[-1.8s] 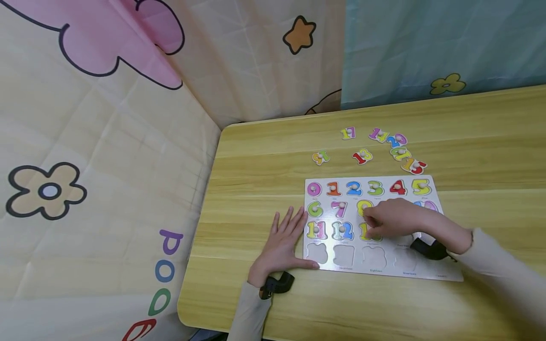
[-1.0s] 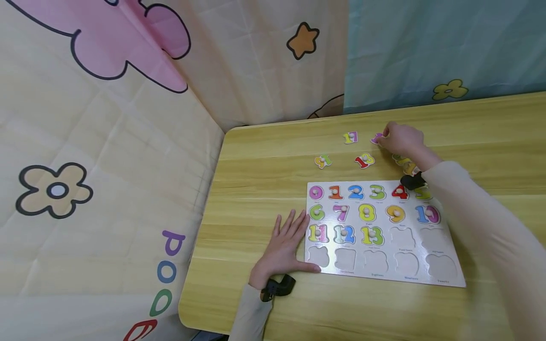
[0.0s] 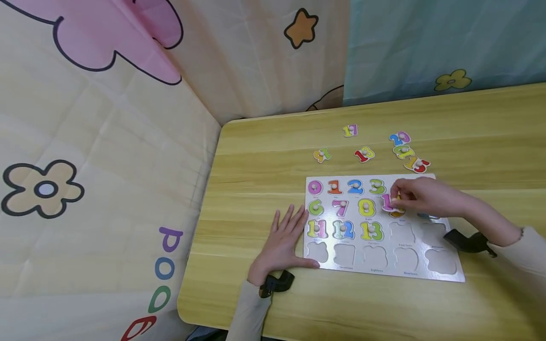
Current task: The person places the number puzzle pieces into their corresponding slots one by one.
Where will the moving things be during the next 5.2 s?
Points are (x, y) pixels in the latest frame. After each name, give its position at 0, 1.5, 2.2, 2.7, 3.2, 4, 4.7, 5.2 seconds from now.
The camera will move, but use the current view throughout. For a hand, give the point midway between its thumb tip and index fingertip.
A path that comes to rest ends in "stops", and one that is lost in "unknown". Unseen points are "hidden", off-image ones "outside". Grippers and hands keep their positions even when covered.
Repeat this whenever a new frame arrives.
purple and yellow number 14 piece: (391, 203) (399, 231) stops
orange and red number 15 piece: (416, 165) (416, 165) (416, 165) (416, 166) (426, 167) (432, 234) stops
right hand: (393, 204) (402, 236) (409, 175) (420, 165) (430, 170) (441, 240) (433, 236) (433, 236)

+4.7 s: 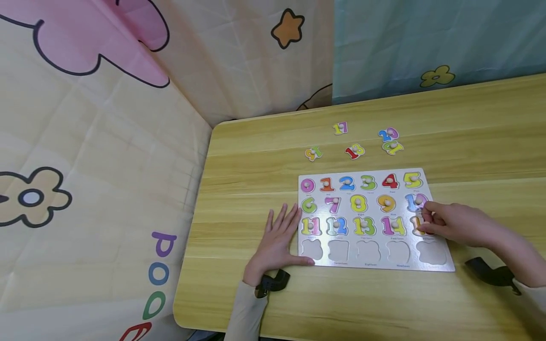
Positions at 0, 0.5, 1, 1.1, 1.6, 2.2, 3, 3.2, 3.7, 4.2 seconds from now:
green and orange number 16 piece: (313, 153) (313, 153) (313, 153) (313, 153) (313, 153) (309, 155) (311, 175) (307, 211) (309, 247) (308, 248)
right hand: (424, 229) (424, 228) (411, 214) (394, 203) (320, 155) (311, 154) (314, 179) (314, 214) (314, 250) (310, 251)

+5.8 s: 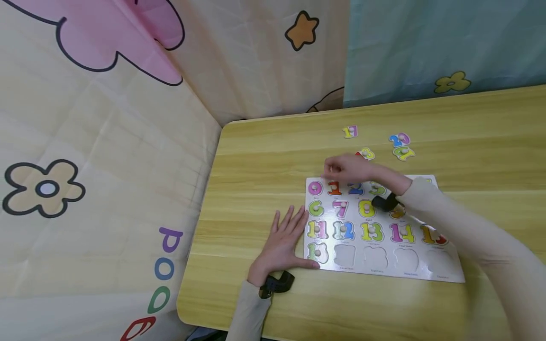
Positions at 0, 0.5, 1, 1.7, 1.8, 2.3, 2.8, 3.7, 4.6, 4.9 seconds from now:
yellow and purple number 17 piece: (351, 132) (348, 132) (349, 136) (348, 240) (350, 246) (344, 252) (340, 256) (343, 254) stops
right hand: (325, 178) (350, 130) (352, 135) (350, 238) (351, 248) (346, 254) (341, 258) (344, 257) (349, 260) (351, 221)

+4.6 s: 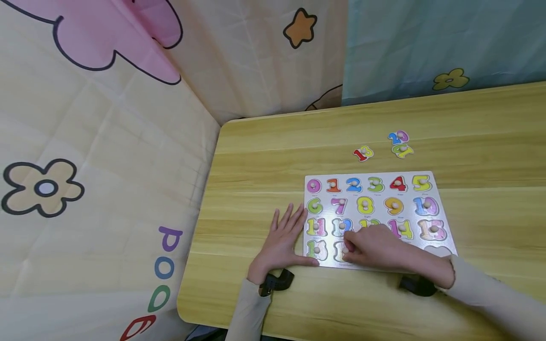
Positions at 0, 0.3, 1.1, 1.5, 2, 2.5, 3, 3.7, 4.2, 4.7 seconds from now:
red and yellow number 18 piece: (363, 152) (363, 152) (362, 154) (367, 160) (382, 233) (382, 253) (377, 253) stops
right hand: (348, 256) (349, 218) (364, 152) (370, 159) (382, 236) (385, 257) (378, 256) (374, 256) (383, 220) (404, 150)

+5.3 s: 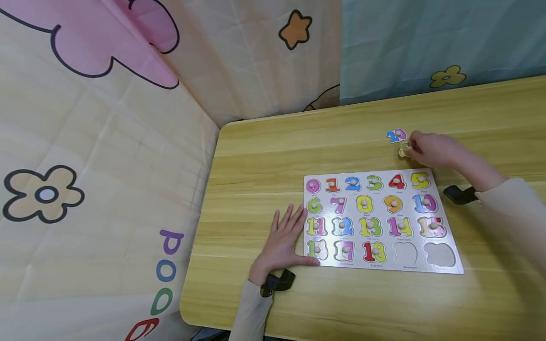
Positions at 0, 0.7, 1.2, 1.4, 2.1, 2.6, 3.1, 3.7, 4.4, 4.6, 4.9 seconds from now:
yellow and green number 19 piece: (404, 150) (404, 224) (404, 253) stops
blue and pink number 20 piece: (397, 135) (397, 135) (397, 135) (397, 135) (397, 135) (397, 135) (395, 136) (399, 136) (440, 220) (445, 247) (438, 253)
right hand: (410, 152) (406, 227) (408, 257) (404, 257) (403, 259) (393, 182) (399, 132) (405, 134) (445, 220) (451, 247) (445, 256)

